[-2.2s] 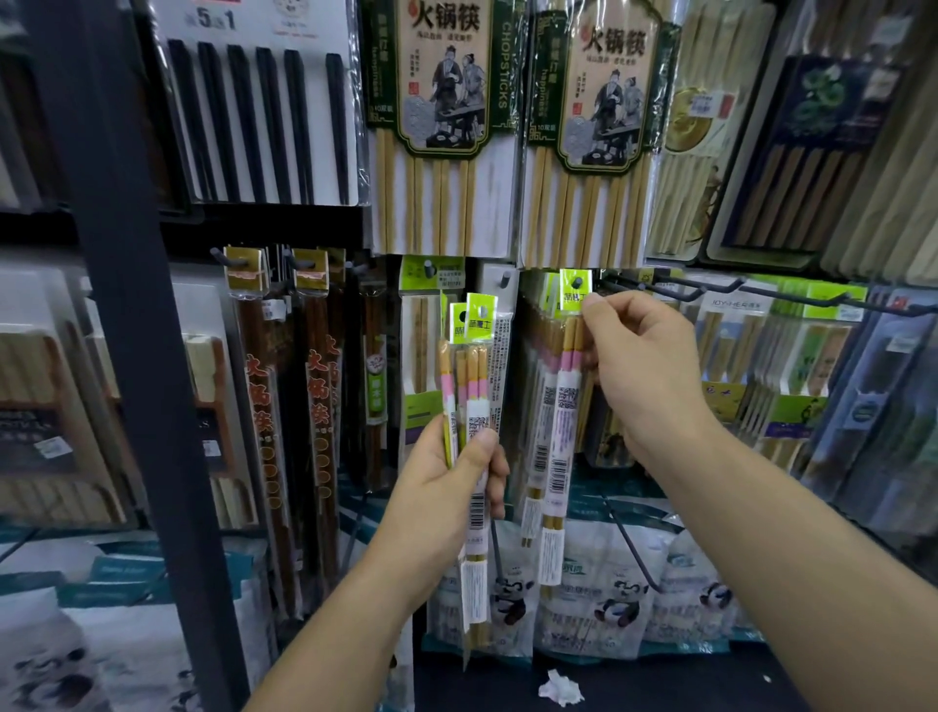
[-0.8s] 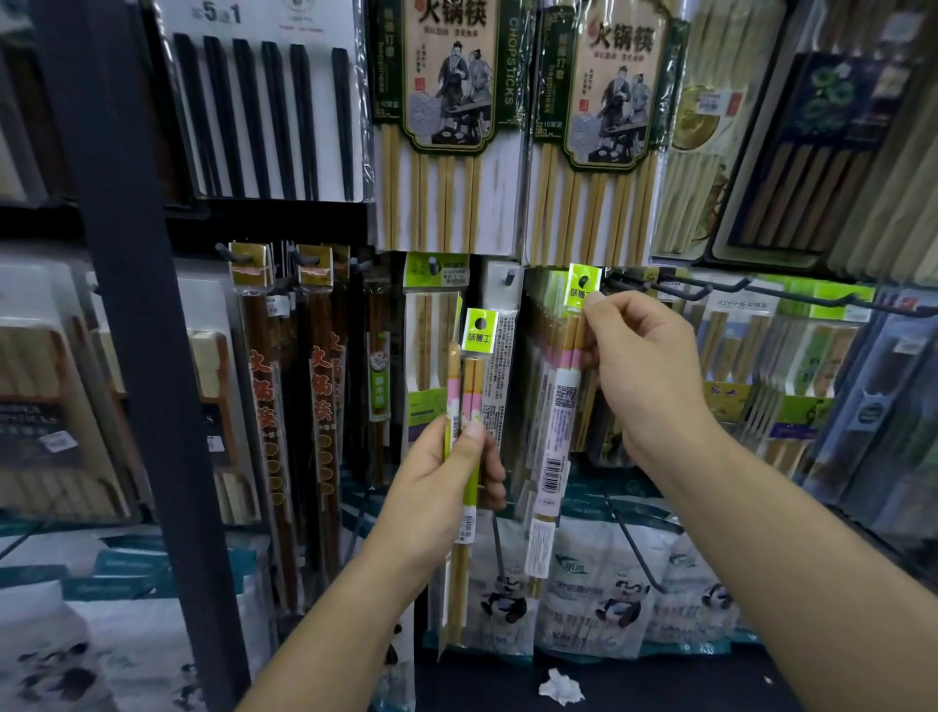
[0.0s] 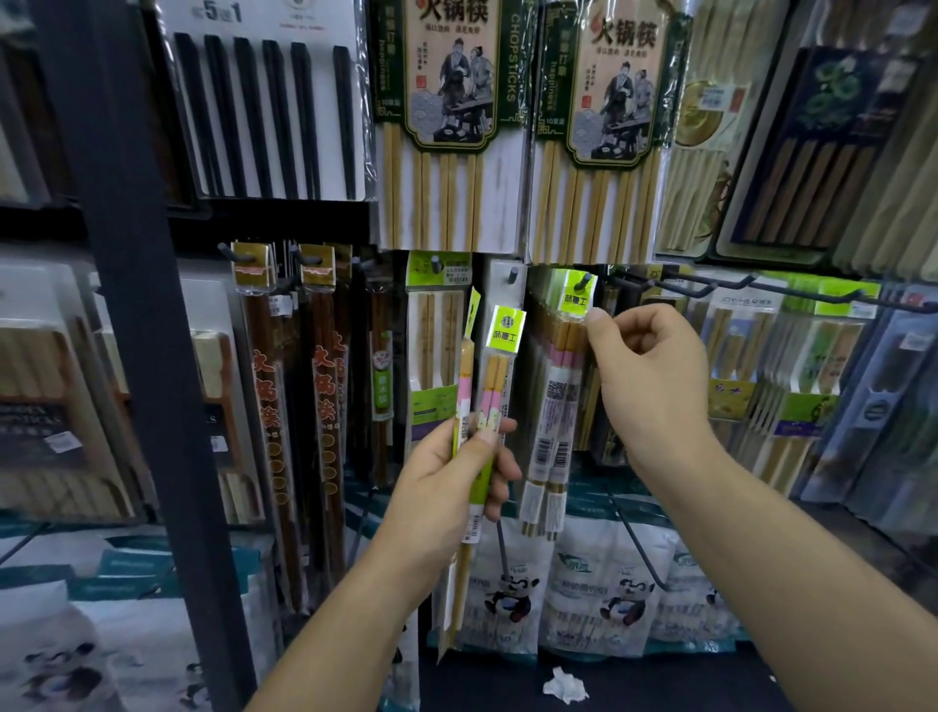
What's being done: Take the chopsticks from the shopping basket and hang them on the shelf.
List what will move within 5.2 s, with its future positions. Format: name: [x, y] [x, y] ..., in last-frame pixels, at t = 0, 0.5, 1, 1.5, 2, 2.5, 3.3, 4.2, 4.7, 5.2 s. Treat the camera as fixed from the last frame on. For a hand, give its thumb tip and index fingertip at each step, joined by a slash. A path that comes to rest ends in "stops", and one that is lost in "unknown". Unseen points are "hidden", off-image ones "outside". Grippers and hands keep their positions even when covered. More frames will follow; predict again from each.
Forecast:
chopstick pack with lime tag and lime label: [478, 477] [517, 442] [564, 437] [564, 416] hidden hidden hidden hidden hidden hidden
chopstick pack with lime tag and pink band: [457, 467] [472, 468] [459, 472] [495, 468] [540, 439] [560, 415] [543, 408] [543, 408] [543, 408] hidden
left hand: [486, 428]/[513, 426] [498, 435]/[526, 427] [481, 418]/[481, 443] [512, 426]/[522, 446] [578, 407]/[579, 400] [577, 406]/[569, 403] [570, 316]/[543, 293] [575, 495]/[566, 469] outside outside
right hand: [597, 306]/[599, 334] [564, 316]/[549, 338] [596, 297]/[577, 324] [595, 321]/[585, 344] [602, 287]/[590, 320] [591, 292]/[590, 332] [563, 352]/[572, 305] [597, 505]/[590, 471] outside outside

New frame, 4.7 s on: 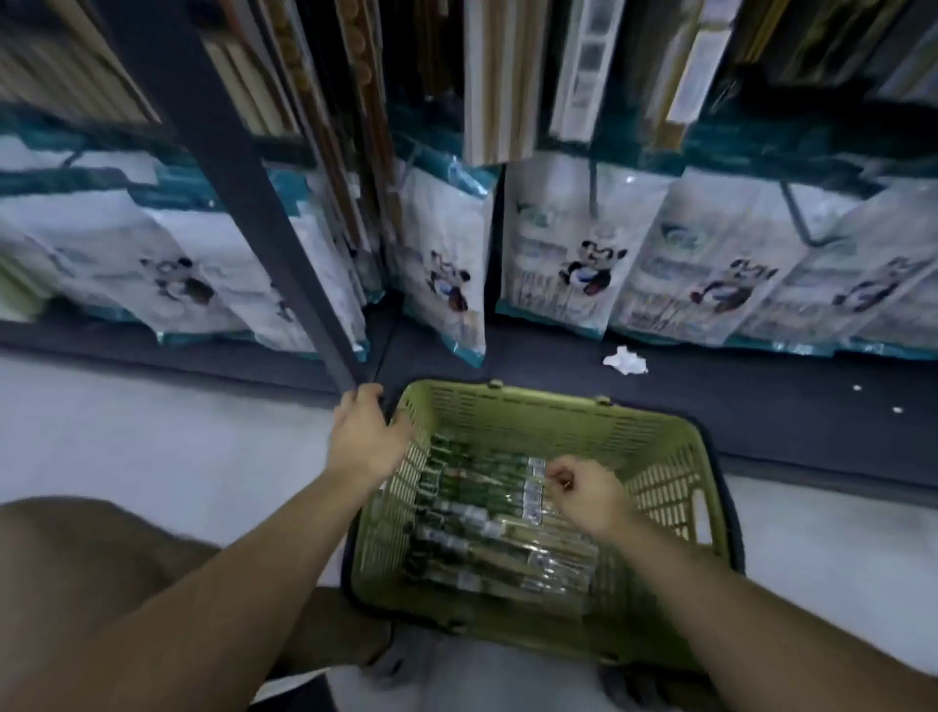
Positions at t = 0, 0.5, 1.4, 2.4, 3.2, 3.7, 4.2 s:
left hand: [401, 410]/[383, 395] [393, 445]/[388, 452] [396, 452]/[386, 431] [386, 430]/[383, 441] [415, 430]/[414, 430] [386, 418]/[387, 426] [395, 419]/[396, 425]
right hand: [548, 483]/[543, 485] [490, 583]/[497, 556] [477, 514]/[479, 505] [491, 584]/[495, 570] [418, 465]/[405, 461] [479, 576]/[483, 556] [481, 602]/[488, 578]

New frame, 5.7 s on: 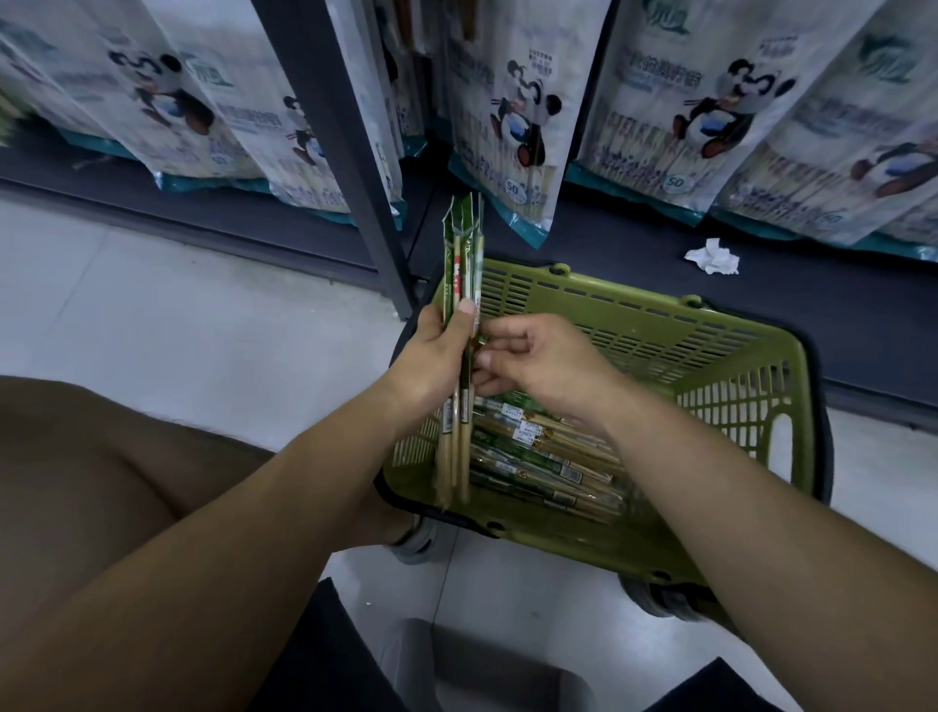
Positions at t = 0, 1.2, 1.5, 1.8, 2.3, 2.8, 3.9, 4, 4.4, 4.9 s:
chopstick pack with long green label: hidden hidden hidden [530, 348] [622, 240] outside hidden hidden hidden hidden
green-topped chopstick pack with red band: [454, 352] [415, 339] [416, 346] [471, 346] [570, 261] outside hidden hidden hidden hidden
left hand: [471, 295]/[466, 308] [445, 304]/[442, 310] [446, 301]/[443, 306] [522, 300]/[502, 296] [678, 146]/[648, 139] outside unknown
right hand: [483, 364]/[473, 333] [530, 491]/[532, 487] [536, 443]/[542, 443] [529, 338]/[533, 345] [641, 252]/[634, 220] unknown

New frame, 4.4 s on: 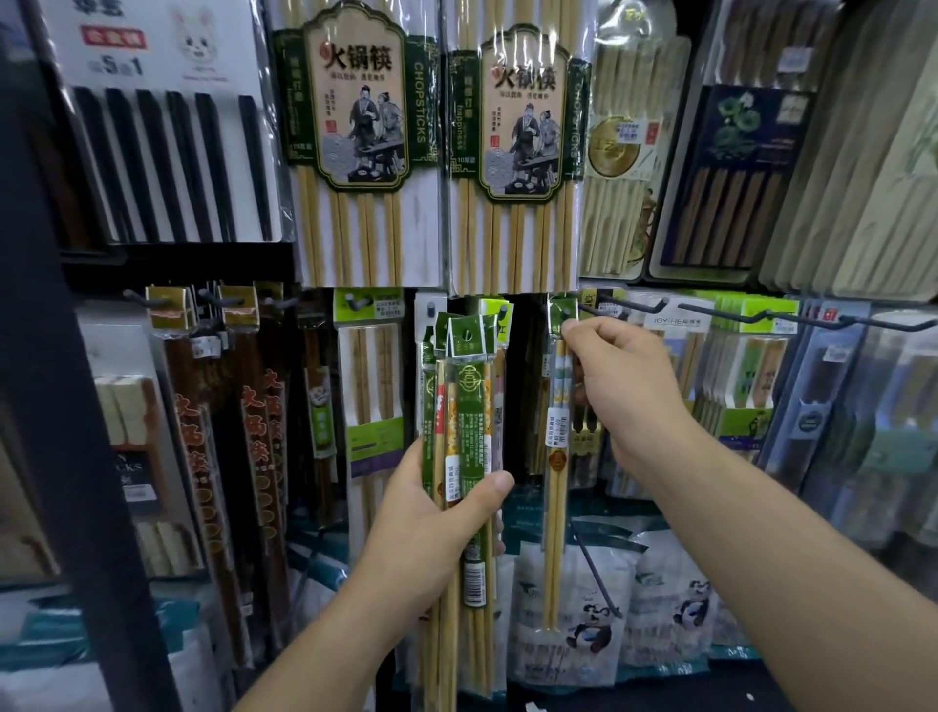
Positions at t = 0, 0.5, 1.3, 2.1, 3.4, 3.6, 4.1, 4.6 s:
green-topped chopstick pack with pale blue pattern: [557, 458] [537, 416] [537, 416] hidden hidden hidden hidden hidden
green-topped chopstick pack with pale blue pattern: hidden [494, 499] [572, 463] [535, 436] [535, 436] hidden hidden hidden
green-topped chopstick pack with red band: hidden hidden [469, 512] [484, 512] [561, 454] [538, 450] [538, 450] hidden
green-topped chopstick pack with orange pattern: hidden hidden hidden hidden hidden hidden [479, 516] [558, 464]
chopstick pack with long green label: [473, 506] [468, 514] [446, 509] [457, 508] [456, 514] [462, 520] [467, 529] [451, 524]
green-topped chopstick pack with orange pattern: [451, 506] [445, 511] [429, 509] [439, 511] [435, 513] [440, 516] [446, 525] [428, 523]
green-topped chopstick pack with red band: [438, 490] [432, 494] [414, 491] [424, 494] [420, 498] [424, 501] [428, 507] [413, 510]
left hand: [506, 475]/[476, 441] [501, 478]/[488, 463] [467, 466]/[458, 456] [487, 471]/[484, 452] [501, 493]/[471, 456] [515, 505]/[481, 457] [516, 498]/[491, 463] [493, 483]/[469, 479]
right hand: [570, 323]/[558, 353] [548, 353]/[544, 366] [575, 321]/[564, 338] [520, 362]/[514, 380] [569, 335]/[576, 349] [517, 356]/[520, 372] [466, 396]/[485, 401] [560, 316]/[551, 348]

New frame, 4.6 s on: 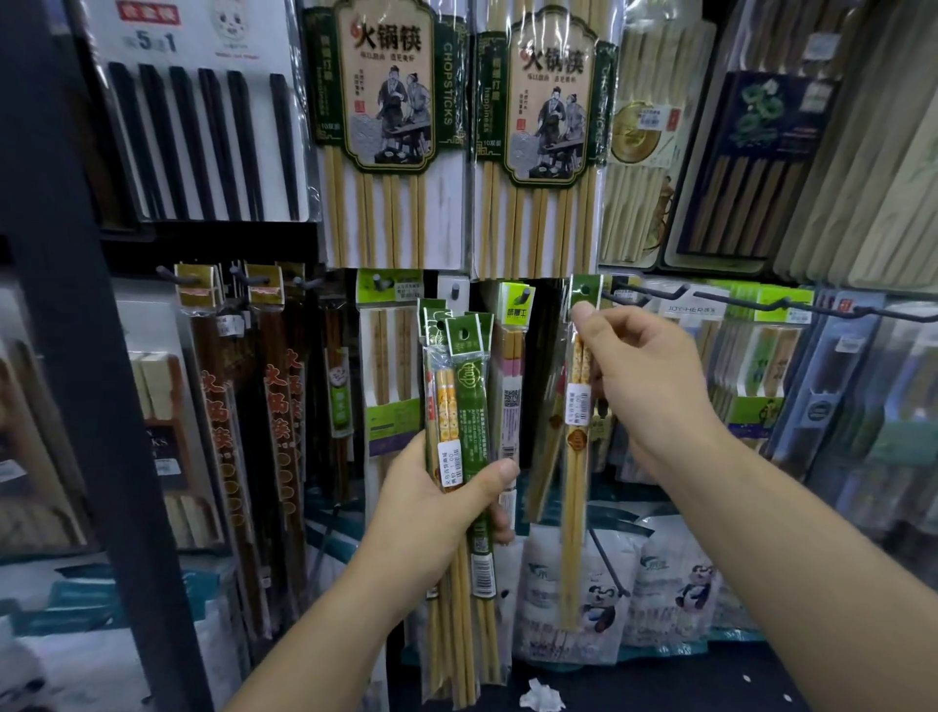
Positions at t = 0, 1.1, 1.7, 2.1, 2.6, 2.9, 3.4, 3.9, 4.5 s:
green-topped chopstick pack with orange pattern: [576, 445] [558, 430] hidden hidden hidden hidden hidden hidden hidden
chopstick pack with long green label: [478, 496] [490, 503] [553, 441] [569, 439] [560, 423] [560, 423] [560, 423] hidden hidden
green-topped chopstick pack with pale blue pattern: hidden hidden [464, 488] [466, 486] [472, 479] [479, 475] [502, 461] [574, 442] [575, 438]
left hand: [516, 459]/[492, 456] [531, 491]/[507, 447] [485, 442]/[487, 449] [489, 442]/[493, 450] [496, 452]/[490, 445] [507, 456]/[503, 440] [500, 447]/[499, 446] [477, 450]/[495, 433] [489, 450]/[479, 440]
right hand: [583, 299]/[572, 331] [499, 368]/[511, 389] [590, 307]/[573, 325] [596, 301]/[582, 334] [587, 317]/[588, 347] [522, 358]/[512, 368] [544, 343]/[534, 357] [598, 301]/[585, 330] [593, 307]/[588, 345]

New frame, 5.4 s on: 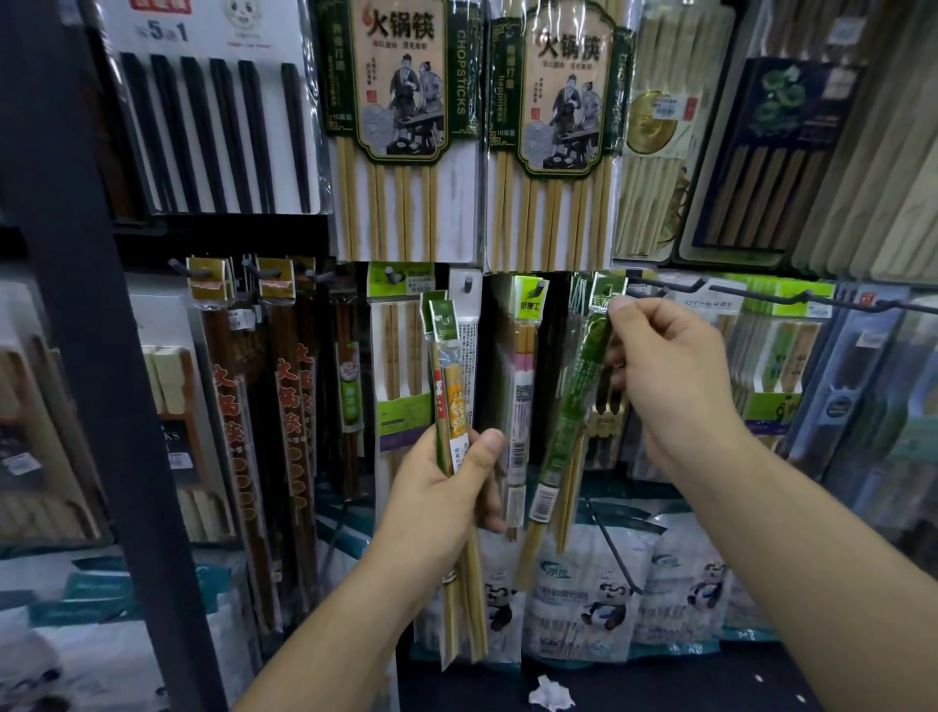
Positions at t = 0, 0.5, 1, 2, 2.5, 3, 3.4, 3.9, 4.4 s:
chopstick pack with long green label: [566, 433] [586, 430] [581, 421] [589, 419] hidden hidden hidden hidden hidden
green-topped chopstick pack with orange pattern: [463, 482] [479, 488] [486, 490] [506, 482] [586, 431] [572, 429] [572, 429] hidden hidden
green-topped chopstick pack with red band: [446, 476] [468, 478] [472, 477] [483, 470] [480, 468] [484, 467] [508, 477] [589, 441] [579, 433]
chopstick pack with long green label: hidden [458, 488] [459, 487] [466, 492] [458, 495] [458, 492] [475, 500] [462, 503] [464, 513]
left hand: [495, 431]/[488, 453] [492, 428]/[494, 444] [496, 432]/[506, 446] [508, 436]/[520, 429] [491, 434]/[506, 439] [497, 433]/[515, 441] [532, 458]/[536, 462] [486, 428]/[517, 460] [483, 429]/[512, 462]
right hand: [615, 298]/[602, 323] [611, 300]/[600, 333] [609, 291]/[600, 323] [555, 326]/[541, 345] [615, 289]/[604, 325] [608, 308]/[609, 332] [549, 325]/[539, 343] [608, 286]/[591, 317] [611, 296]/[601, 333]

